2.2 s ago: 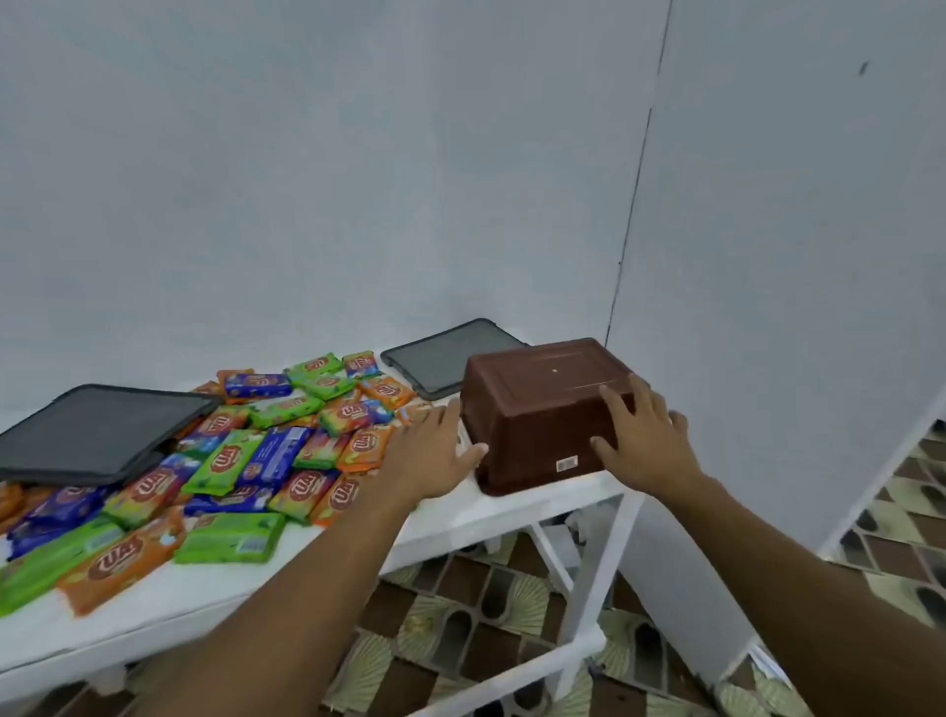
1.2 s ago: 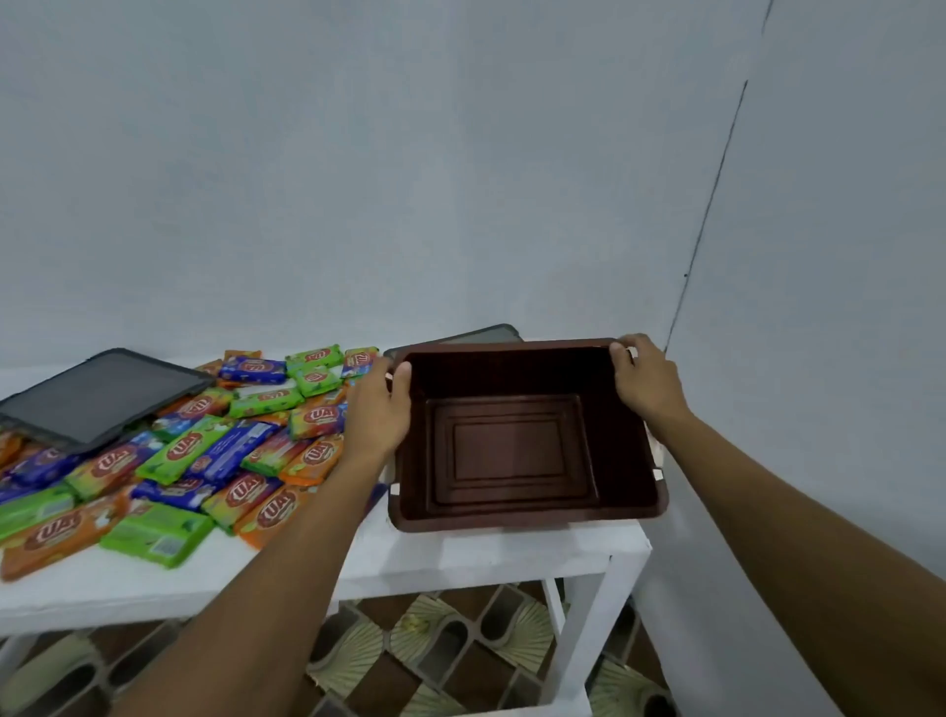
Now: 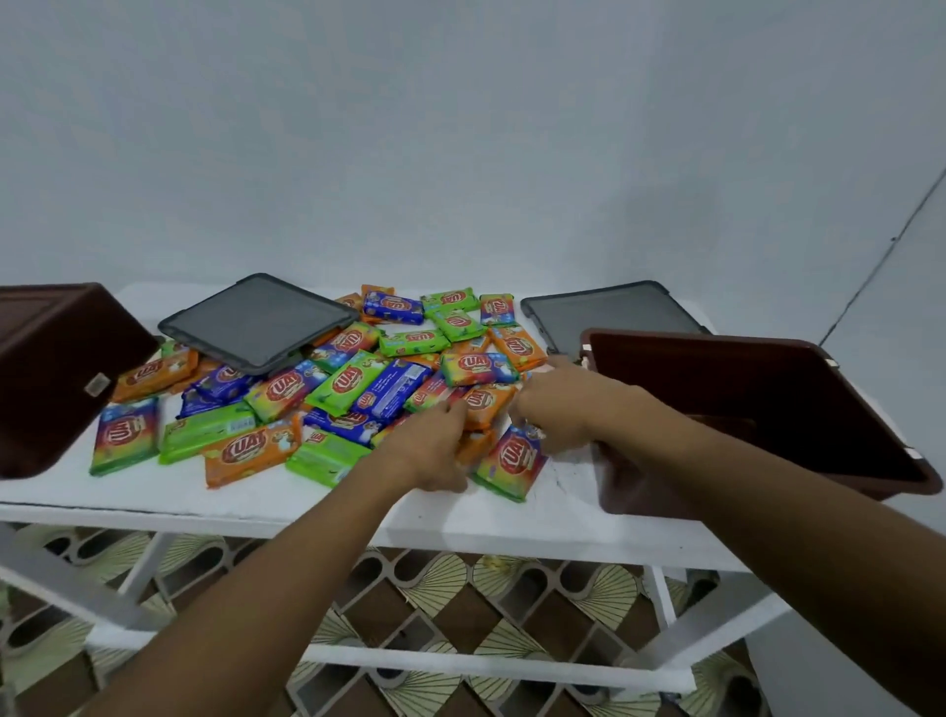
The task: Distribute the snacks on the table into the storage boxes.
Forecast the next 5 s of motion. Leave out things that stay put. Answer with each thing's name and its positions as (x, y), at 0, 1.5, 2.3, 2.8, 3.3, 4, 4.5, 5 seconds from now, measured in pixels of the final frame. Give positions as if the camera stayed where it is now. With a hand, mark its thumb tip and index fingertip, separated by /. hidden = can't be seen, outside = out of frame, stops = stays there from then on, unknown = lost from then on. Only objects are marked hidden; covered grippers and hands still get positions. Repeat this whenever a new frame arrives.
orange snack packet: (470, 445) (682, 370) (652, 421) (637, 419) stops
rainbow snack packet: (513, 461) (743, 418) (723, 428) stops
rainbow snack packet: (432, 392) (432, 392) (432, 392) hidden hidden (400, 368) (534, 308) (660, 455)
rainbow snack packet: (477, 365) (477, 365) (477, 365) (478, 366) (478, 367) (471, 356) (668, 333) (746, 468)
left hand: (461, 477)/(466, 419) (687, 404)/(695, 336) (629, 428)/(632, 401) (554, 347)/(558, 333) (457, 416)/(441, 392) (400, 348)/(403, 356) (546, 292)/(542, 298) (655, 451)/(664, 451)
right hand: (540, 446)/(518, 424) (766, 444)/(745, 395) (747, 443)/(723, 403) (671, 378)/(663, 376) (515, 374)/(495, 357) (483, 348)/(474, 342) (660, 316)/(648, 318) (770, 455)/(747, 468)

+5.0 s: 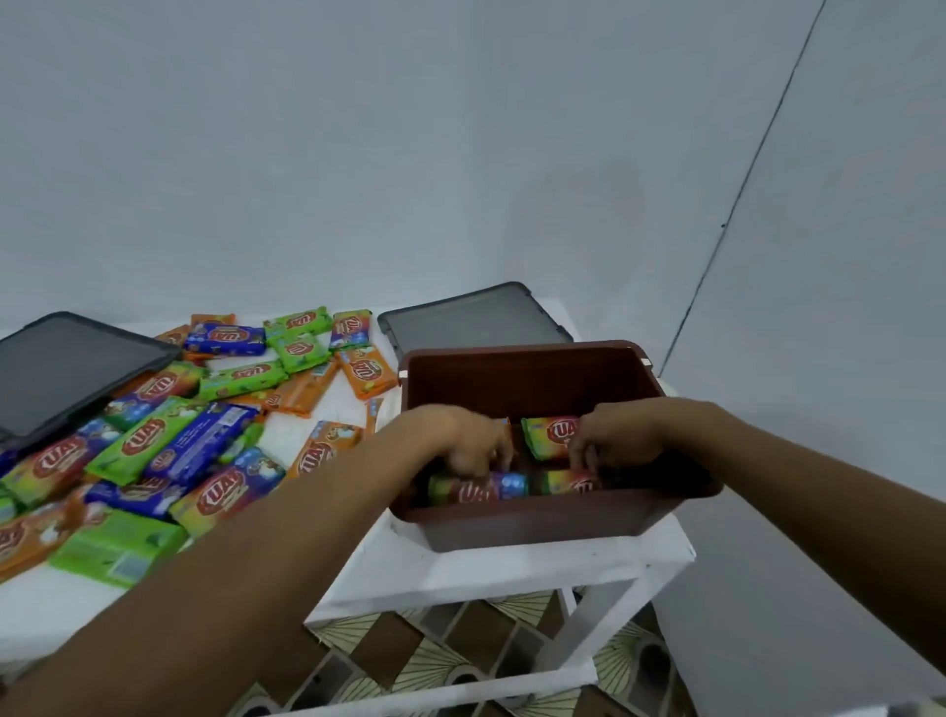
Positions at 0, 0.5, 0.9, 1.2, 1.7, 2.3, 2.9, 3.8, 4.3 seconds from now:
rainbow snack packet: (477, 486) (462, 502) stops
rainbow snack packet: (226, 491) (226, 491) (232, 490) (236, 489) (224, 449) (225, 407) (456, 370) (473, 441) (456, 441)
orange snack packet: (324, 451) (324, 451) (324, 451) (324, 451) (317, 467) (329, 375) (548, 409) (549, 435) (544, 437)
left hand: (487, 476)/(502, 472) (467, 482)/(467, 472) (398, 403)/(411, 376) (249, 511)/(242, 461) (222, 494)/(221, 409) (240, 357)/(254, 368) (471, 412)/(465, 341) (465, 470)/(475, 413) (371, 397)/(377, 374)
right hand: (598, 464)/(581, 479) (577, 474)/(553, 467) (502, 419)/(488, 420) (360, 404)/(360, 405) (346, 469)/(290, 438) (332, 384)/(319, 350) (554, 442)/(533, 392) (556, 450)/(544, 405) (477, 391)/(477, 400)

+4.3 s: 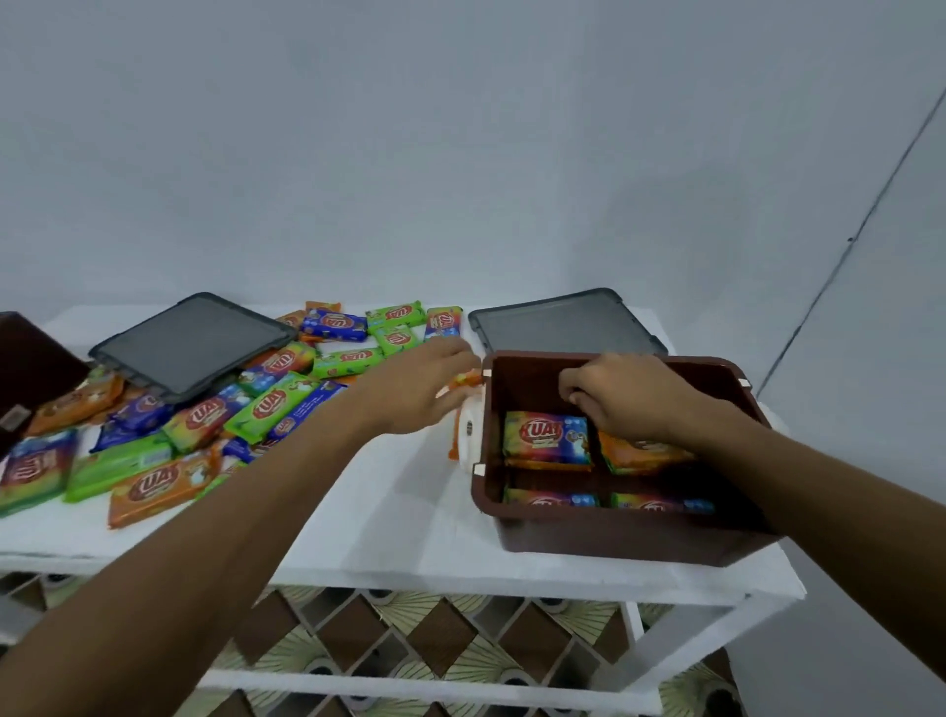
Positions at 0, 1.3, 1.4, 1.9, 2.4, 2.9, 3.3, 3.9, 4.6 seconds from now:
blue snack packet: (307, 409) (230, 391) (231, 389) (307, 350) (544, 405) (554, 497) (540, 509) stops
green snack packet: hidden (312, 407) (341, 419) (420, 344) (664, 452) (657, 506) (659, 524) stops
green snack packet: (270, 407) (270, 407) (270, 407) (270, 407) (270, 407) (270, 407) (270, 407) (270, 407) (255, 379)
left hand: (474, 387)/(478, 366) (235, 375)/(246, 378) (237, 372)/(251, 374) (339, 371)/(335, 322) (582, 394)/(579, 384) (560, 496)/(571, 483) (567, 468)/(570, 458) (399, 396)/(416, 360) (274, 410)/(261, 348)
right hand: (575, 391)/(574, 400) (338, 429)/(329, 395) (352, 415)/(353, 405) (396, 371)/(421, 336) (642, 443)/(635, 430) (666, 511)/(629, 490) (647, 462)/(614, 445) (460, 350)/(458, 354) (357, 374)/(328, 337)

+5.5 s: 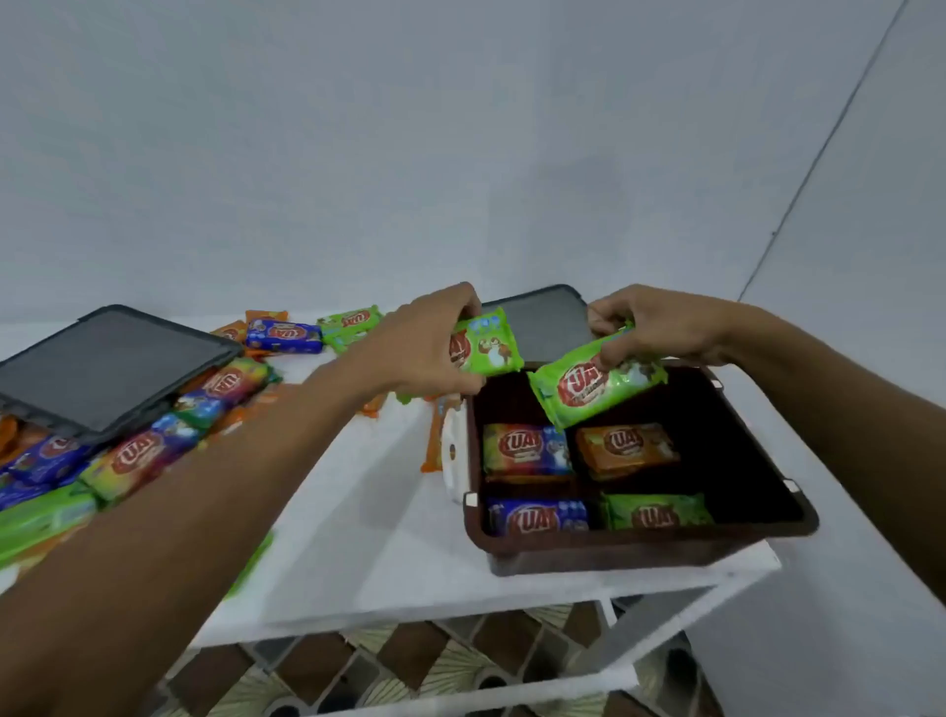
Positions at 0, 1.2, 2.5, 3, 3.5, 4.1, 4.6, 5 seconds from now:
green snack packet: (470, 349) (544, 444) (525, 448) stops
green snack packet: (594, 380) (631, 438) hidden (619, 447) stops
orange snack packet: (305, 409) (305, 409) (271, 374) (261, 369) (387, 337) (550, 502) (537, 518) (527, 525)
orange snack packet: (369, 390) (369, 390) (364, 398) (355, 362) (514, 330) (646, 489) (649, 513) (650, 521)
left hand: (481, 386)/(476, 324) (544, 471)/(557, 401) (262, 347)/(273, 364) (256, 340)/(275, 347) (404, 318)/(404, 310) (568, 500)/(560, 488) (545, 518)/(539, 502) (540, 473)/(536, 466)
right hand: (601, 368)/(623, 332) (635, 462)/(626, 409) (389, 388)/(328, 379) (366, 361)/(353, 337) (530, 328)/(539, 285) (648, 504)/(611, 468) (655, 516)/(608, 488) (631, 468)/(602, 453)

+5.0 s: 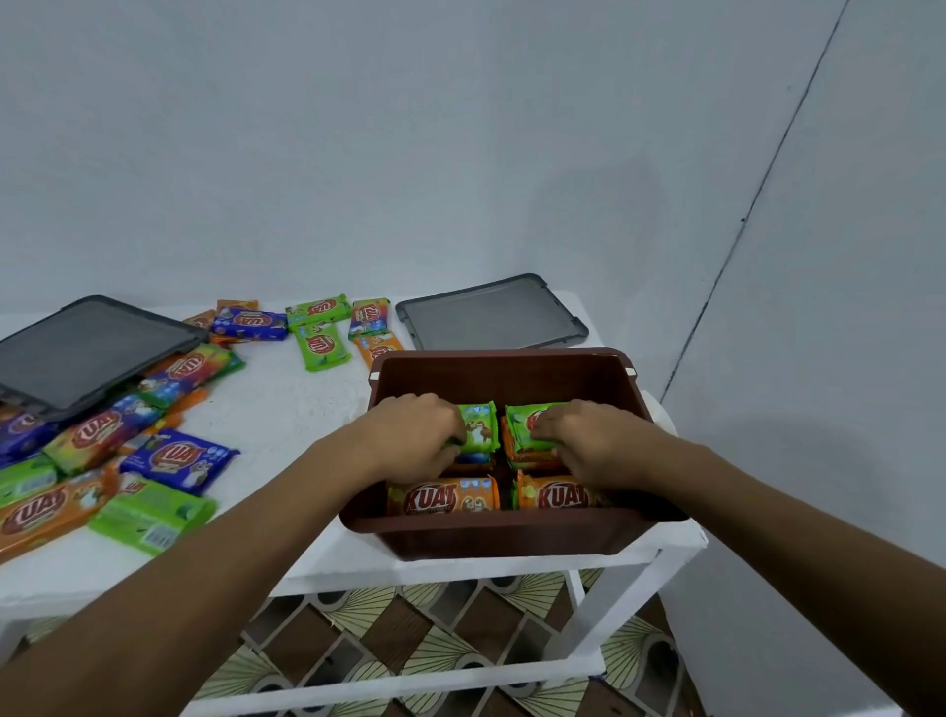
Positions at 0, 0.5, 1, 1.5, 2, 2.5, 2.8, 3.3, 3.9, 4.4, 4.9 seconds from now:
green snack packet: (321, 344) (321, 344) (321, 344) (311, 364) (305, 352) (410, 327) (466, 397) (462, 418) (453, 419) (445, 422) (445, 422)
orange snack packet: (378, 349) (378, 349) (378, 349) (381, 358) (372, 305) (498, 341) (551, 403) (550, 414) (547, 415) stops
left hand: (461, 448)/(463, 443) (376, 358)/(389, 356) (330, 368)/(336, 343) (300, 375)/(288, 328) (300, 369)/(288, 315) (418, 360)/(416, 293) (475, 419)/(491, 365) (457, 449)/(477, 380) (454, 424)/(447, 406) (182, 473)/(203, 453) (114, 531)/(142, 499)
right hand: (552, 444)/(530, 431) (469, 363)/(458, 371) (387, 325)/(382, 332) (353, 370)/(374, 331) (356, 309)/(375, 292) (496, 320)/(505, 293) (562, 385)/(578, 373) (547, 442)/(545, 391) (539, 442)/(546, 402) (332, 393)/(337, 390) (240, 478)/(192, 456)

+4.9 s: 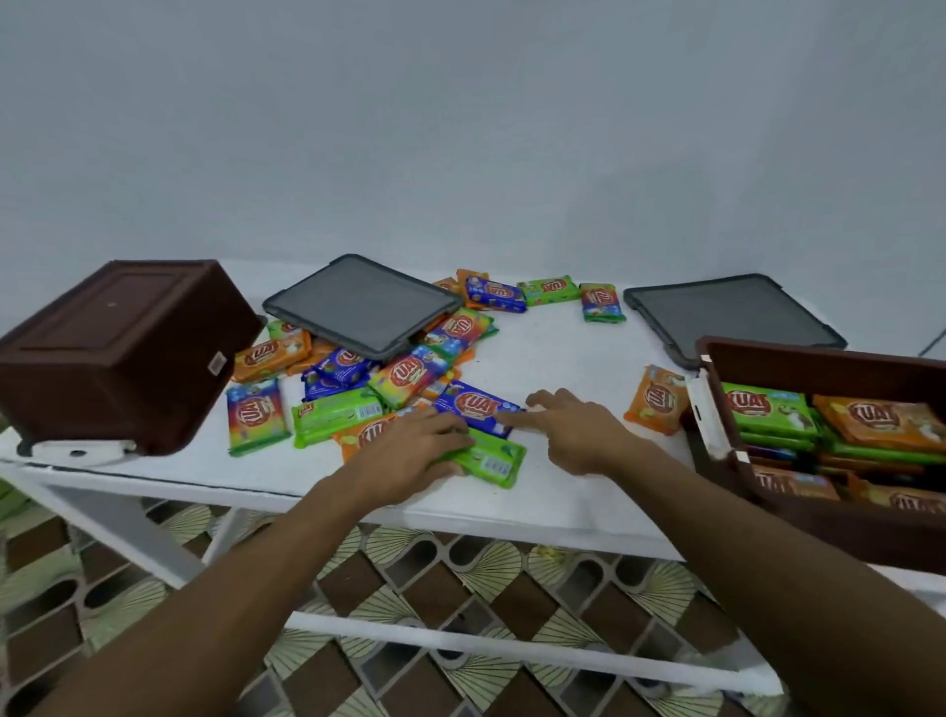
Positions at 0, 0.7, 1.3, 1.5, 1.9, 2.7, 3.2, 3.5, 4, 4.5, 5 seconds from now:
green snack packet: (480, 454) (466, 412) (657, 334) (772, 370) (786, 479) (776, 491) stops
blue snack packet: (477, 407) (545, 393) (832, 384) (933, 445) (932, 500) (922, 510) (928, 516) stops
orange snack packet: (658, 399) (658, 399) (658, 399) (658, 399) (658, 399) (658, 399) (658, 399) (658, 399) (658, 399) (658, 399) (608, 370)
left hand: (465, 463)/(469, 440) (474, 383)/(465, 402) (656, 314)/(665, 294) (781, 350)/(788, 337) (812, 477)/(796, 461) (787, 476)/(776, 472) (757, 438)/(769, 396) (756, 436)/(763, 390) (780, 402)/(756, 389) (639, 341)/(637, 335) (615, 356)/(597, 335)
right hand: (547, 436)/(499, 409) (550, 406)/(553, 377) (838, 381)/(823, 348) (928, 435)/(882, 403) (942, 474)/(891, 472) (925, 488)/(881, 475) (886, 462)/(844, 416) (884, 455)/(851, 404) (878, 444)/(854, 407) (800, 317)/(783, 319) (686, 293)/(671, 299)

